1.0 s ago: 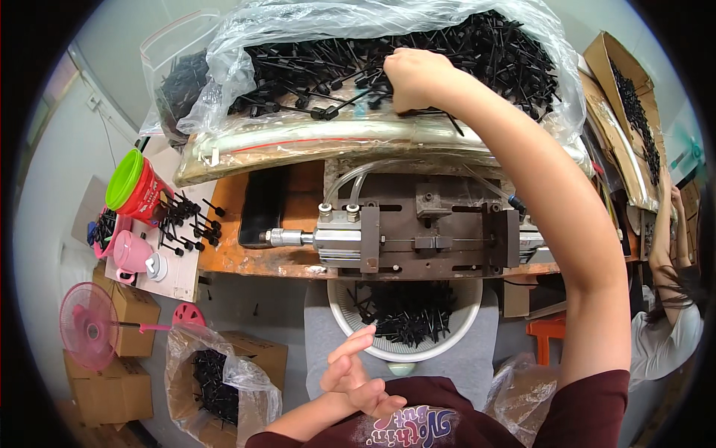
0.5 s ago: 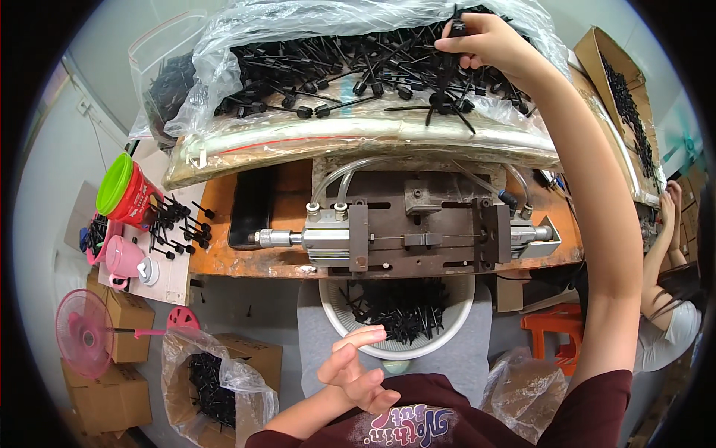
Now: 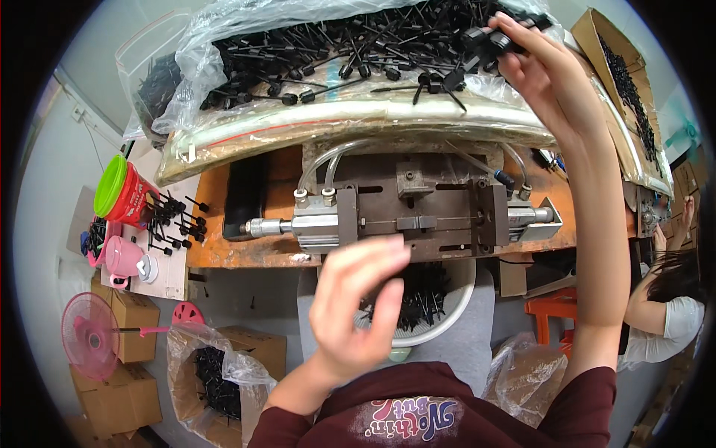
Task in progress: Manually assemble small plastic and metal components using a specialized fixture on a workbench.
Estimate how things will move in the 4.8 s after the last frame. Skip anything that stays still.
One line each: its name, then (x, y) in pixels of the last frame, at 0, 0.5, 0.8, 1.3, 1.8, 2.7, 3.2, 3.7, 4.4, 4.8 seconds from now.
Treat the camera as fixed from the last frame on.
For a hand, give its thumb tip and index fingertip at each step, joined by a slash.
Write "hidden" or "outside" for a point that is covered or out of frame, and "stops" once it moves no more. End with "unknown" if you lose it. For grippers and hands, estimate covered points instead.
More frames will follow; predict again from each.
bunch of black plastic stems: (498, 40) (504, 261) (523, 257) (498, 283) (481, 285) (485, 296) (503, 285) (518, 260) (465, 293) (494, 277)
black plastic stem with cap: hidden (450, 290) (418, 223) (417, 220) (419, 235) hidden hidden hidden hidden hidden
black plastic stem with cap: hidden hidden hidden hidden hidden hidden hidden hidden (419, 244) (417, 224)
left hand: (393, 282)/(399, 255) (430, 325)/(440, 285) (414, 289)/(423, 266) (415, 276)/(419, 255) (439, 324)/(458, 298) (424, 285)/(430, 260) (418, 292)/(424, 270) (412, 275)/(417, 256) (425, 300)/(427, 275) (416, 277)/(418, 259)
right hand: (514, 26)/(492, 24) (524, 220)/(503, 227) (544, 224)/(526, 227) (517, 253)/(500, 258) (478, 276)/(465, 281) (488, 283)/(486, 284) (506, 270)/(497, 262) (526, 267)/(531, 249) (465, 298)/(464, 280) (485, 284)/(488, 267)

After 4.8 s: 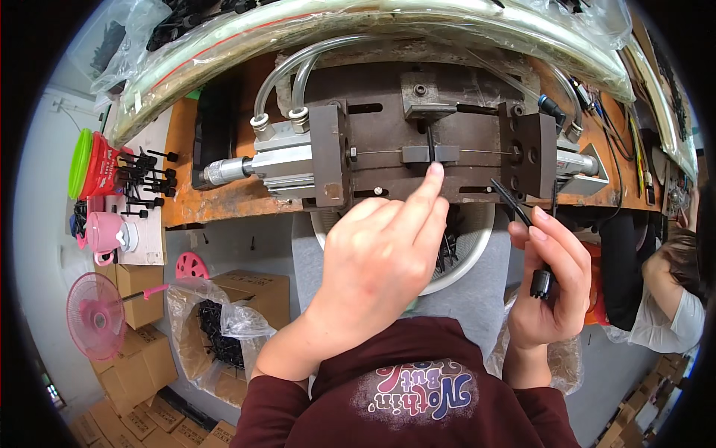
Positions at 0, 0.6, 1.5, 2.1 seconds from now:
bunch of black plastic stems: (533, 241) (489, 225) hidden hidden
black plastic stem with cap: (432, 157) (434, 186) hidden hidden
black plastic stem with cap: hidden hidden (499, 191) (432, 148)
left hand: (429, 227)/(431, 204) (472, 299)/(479, 262) (433, 232)/(434, 205) (431, 321)/(428, 289)
right hand: (518, 246)/(529, 229) (484, 242)/(486, 215) (482, 240)/(498, 212) (440, 226)/(439, 204)

